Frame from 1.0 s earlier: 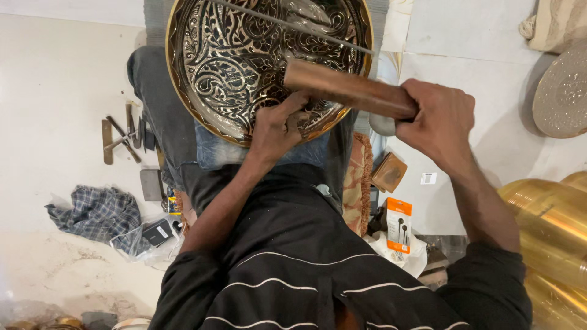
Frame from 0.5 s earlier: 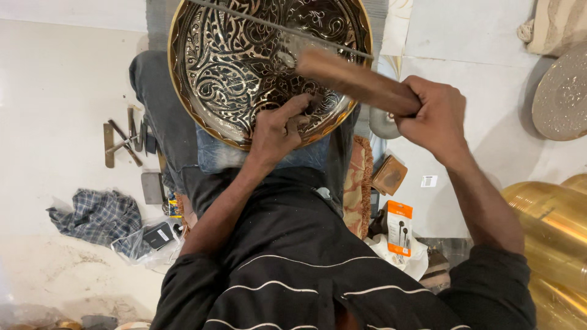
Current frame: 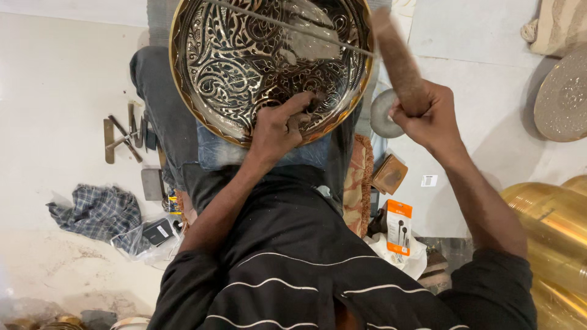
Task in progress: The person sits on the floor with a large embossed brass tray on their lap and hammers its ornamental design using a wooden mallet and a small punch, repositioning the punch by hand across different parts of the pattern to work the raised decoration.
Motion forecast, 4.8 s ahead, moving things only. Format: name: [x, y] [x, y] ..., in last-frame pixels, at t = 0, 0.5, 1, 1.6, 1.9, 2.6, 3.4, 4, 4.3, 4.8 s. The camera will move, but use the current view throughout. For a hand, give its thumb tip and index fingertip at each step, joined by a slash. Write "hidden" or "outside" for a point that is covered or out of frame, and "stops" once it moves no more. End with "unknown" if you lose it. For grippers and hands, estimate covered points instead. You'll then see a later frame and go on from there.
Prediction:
wooden mallet stick: [405, 72] [385, 89] [382, 103] [384, 95] [407, 74] [406, 77] [421, 71] [377, 95] [398, 78] [397, 79]

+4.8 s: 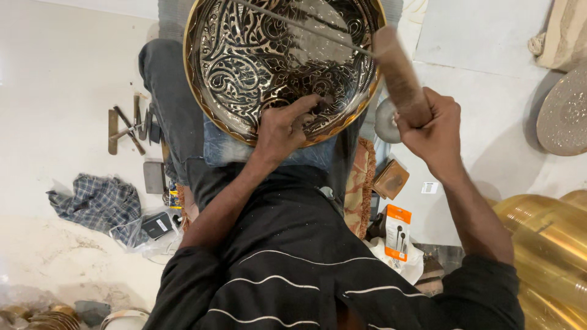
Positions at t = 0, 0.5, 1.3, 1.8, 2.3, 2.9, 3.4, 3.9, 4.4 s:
wooden mallet stick: [405, 84] [396, 87] [433, 51] [399, 87] [375, 112] [358, 136] [379, 128] [381, 123] [381, 128]
small dark metal punch: [322, 104] [322, 102] [142, 94] [112, 134] [294, 107] [317, 116] stops
left hand: [298, 119]/[315, 95] [298, 117]/[315, 94] [156, 99]/[138, 88] [134, 139]/[112, 129] [294, 119]/[295, 96] [297, 123]/[318, 108] [302, 132]/[314, 105] [293, 130]/[313, 106] [293, 130]/[316, 104]
right hand: [405, 119]/[413, 115] [409, 123]/[418, 119] [366, 87]/[375, 81] [344, 115]/[356, 112] [342, 138]/[351, 135] [354, 166]/[373, 136] [380, 162]/[394, 126] [394, 164]/[392, 122] [388, 161]/[393, 119]

